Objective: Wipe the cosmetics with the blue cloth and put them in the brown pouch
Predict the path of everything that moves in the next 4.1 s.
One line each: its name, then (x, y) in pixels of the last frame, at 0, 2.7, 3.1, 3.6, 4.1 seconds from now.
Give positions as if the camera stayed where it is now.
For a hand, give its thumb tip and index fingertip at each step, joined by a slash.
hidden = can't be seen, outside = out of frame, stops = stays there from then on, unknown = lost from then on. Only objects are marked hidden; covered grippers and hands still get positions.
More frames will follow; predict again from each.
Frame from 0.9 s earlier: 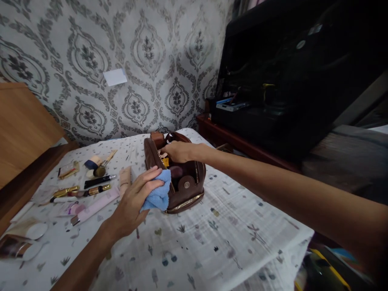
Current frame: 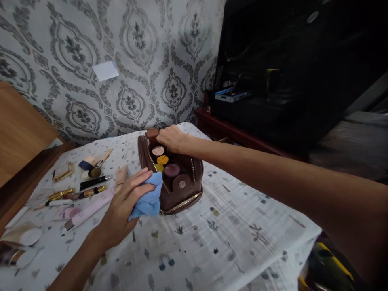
blue cloth: (149, 197) (111, 211) (102, 208) (105, 204) (117, 214)
left hand: (144, 204)/(155, 188) (111, 214)/(112, 209) (102, 213)/(99, 214) (102, 213)/(103, 197) (110, 218)/(118, 211)
right hand: (165, 142)/(163, 144) (116, 230)/(98, 233) (115, 223)/(109, 228) (120, 215)/(119, 213) (125, 211)/(122, 199)

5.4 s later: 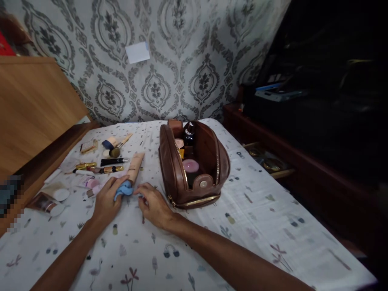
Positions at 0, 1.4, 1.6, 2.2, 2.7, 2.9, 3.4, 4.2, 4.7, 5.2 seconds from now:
blue cloth: (124, 190) (120, 191) (112, 185) (107, 185) (116, 200) (117, 196) (121, 202) (112, 214) (107, 214) (110, 216)
large pink tube with silver cap: (100, 188) (100, 188) (109, 180) (110, 175) (127, 199) (124, 202) (122, 206) (113, 210) (116, 213) (122, 213)
left hand: (117, 193)/(127, 176) (123, 189)/(119, 191) (113, 187)/(112, 178) (109, 186)/(108, 175) (125, 201)/(130, 193) (123, 193)/(128, 189) (125, 202)/(125, 198) (111, 211)/(121, 201) (114, 213)/(120, 206) (114, 216)/(119, 208)
right hand: (140, 199)/(129, 196) (140, 197)/(131, 195) (140, 197)/(132, 195) (138, 197)/(132, 195) (131, 192)/(133, 191) (130, 196)/(130, 194) (129, 201)/(129, 198) (125, 199)/(130, 207) (131, 213)/(125, 208) (132, 216)/(124, 208)

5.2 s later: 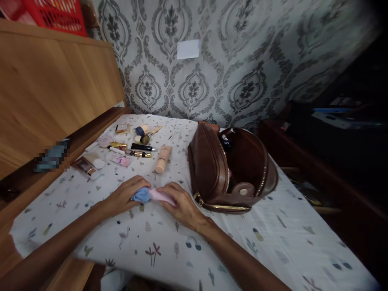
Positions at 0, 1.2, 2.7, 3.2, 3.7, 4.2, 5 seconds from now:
blue cloth: (141, 195) (153, 195) (139, 184) (158, 196) (152, 172) (113, 159) (154, 200)
large pink tube with silver cap: (159, 196) (165, 191) (152, 193) (156, 202) (155, 193) (148, 190) (161, 193)
left hand: (145, 196)/(149, 191) (158, 197)/(158, 192) (146, 164)/(140, 169) (164, 200)/(164, 190) (145, 176)/(161, 165) (108, 166)/(115, 155) (145, 196)/(160, 183)
right hand: (160, 202)/(154, 192) (162, 193)/(168, 175) (155, 210)/(154, 183) (158, 206)/(159, 200) (160, 199)/(159, 193) (161, 199)/(159, 193) (164, 188)/(161, 191)

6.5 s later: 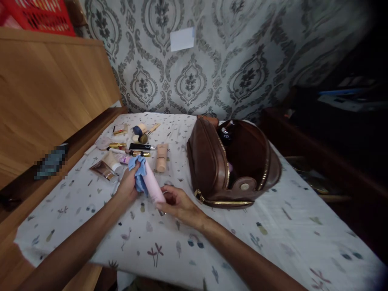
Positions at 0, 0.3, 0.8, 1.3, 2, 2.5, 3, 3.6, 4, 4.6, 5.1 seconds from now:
blue cloth: (139, 174) (152, 185) (153, 182) (155, 186) (151, 188) (136, 175) (131, 170) (130, 174) stops
large pink tube with silver cap: (153, 185) (161, 174) (161, 170) (168, 182) (174, 209) (161, 184) (158, 172) (153, 177) (152, 175) (152, 175) (148, 177)
left hand: (142, 158)/(141, 163) (159, 179)/(156, 175) (160, 177)/(155, 176) (164, 182)/(163, 183) (161, 189)/(166, 171) (148, 171)/(145, 167) (140, 165)/(140, 155) (140, 164)/(137, 167) (140, 162)/(136, 166) (139, 163)/(135, 164) (135, 158)/(134, 164)
right hand: (153, 207)/(155, 198) (159, 196)/(160, 189) (162, 188)/(167, 194) (169, 179)/(168, 184) (164, 179)/(165, 196) (166, 180)/(160, 191) (169, 179)/(170, 183) (165, 191)/(165, 172) (165, 189)/(170, 181) (165, 182)/(169, 185) (154, 198)/(162, 198)

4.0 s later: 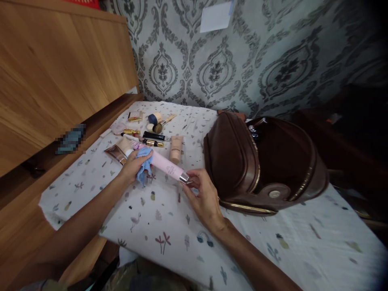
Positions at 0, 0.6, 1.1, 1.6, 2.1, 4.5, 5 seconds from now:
blue cloth: (144, 163) (144, 162) (146, 164) (163, 184) (182, 187) hidden hidden
large pink tube with silver cap: (167, 166) (167, 166) (163, 167) (170, 154) (215, 168) hidden hidden
left hand: (155, 151)/(150, 155) (155, 152)/(150, 153) (152, 145)/(149, 153) (175, 174)/(169, 164) (196, 188)/(202, 174) unknown
right hand: (180, 182)/(186, 175) (182, 176)/(184, 178) (169, 189)/(175, 190) (176, 183)/(182, 183) (241, 166)/(232, 165) (271, 143)/(267, 148) (267, 146)/(260, 148)

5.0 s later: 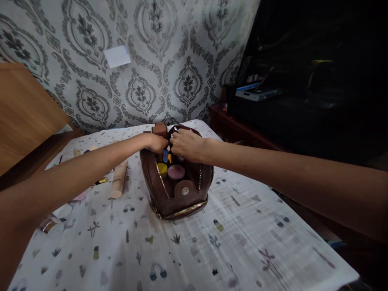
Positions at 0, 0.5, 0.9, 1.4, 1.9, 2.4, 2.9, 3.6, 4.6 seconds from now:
blue cloth: hidden (157, 158) (157, 160) (157, 160) (164, 152) (166, 153) (171, 161) (182, 171) (169, 149)
large pink tube with silver cap: hidden (182, 158) (182, 156) (182, 156) (182, 156) (180, 154) (180, 155) hidden (183, 146)
right hand: (178, 151)/(177, 152) (179, 152)/(173, 148) (180, 154)/(172, 145) (182, 151)/(171, 144) (183, 148)/(168, 134) (182, 145)/(169, 134) (178, 146)/(168, 140) (176, 146)/(174, 147) (183, 151)/(173, 142)

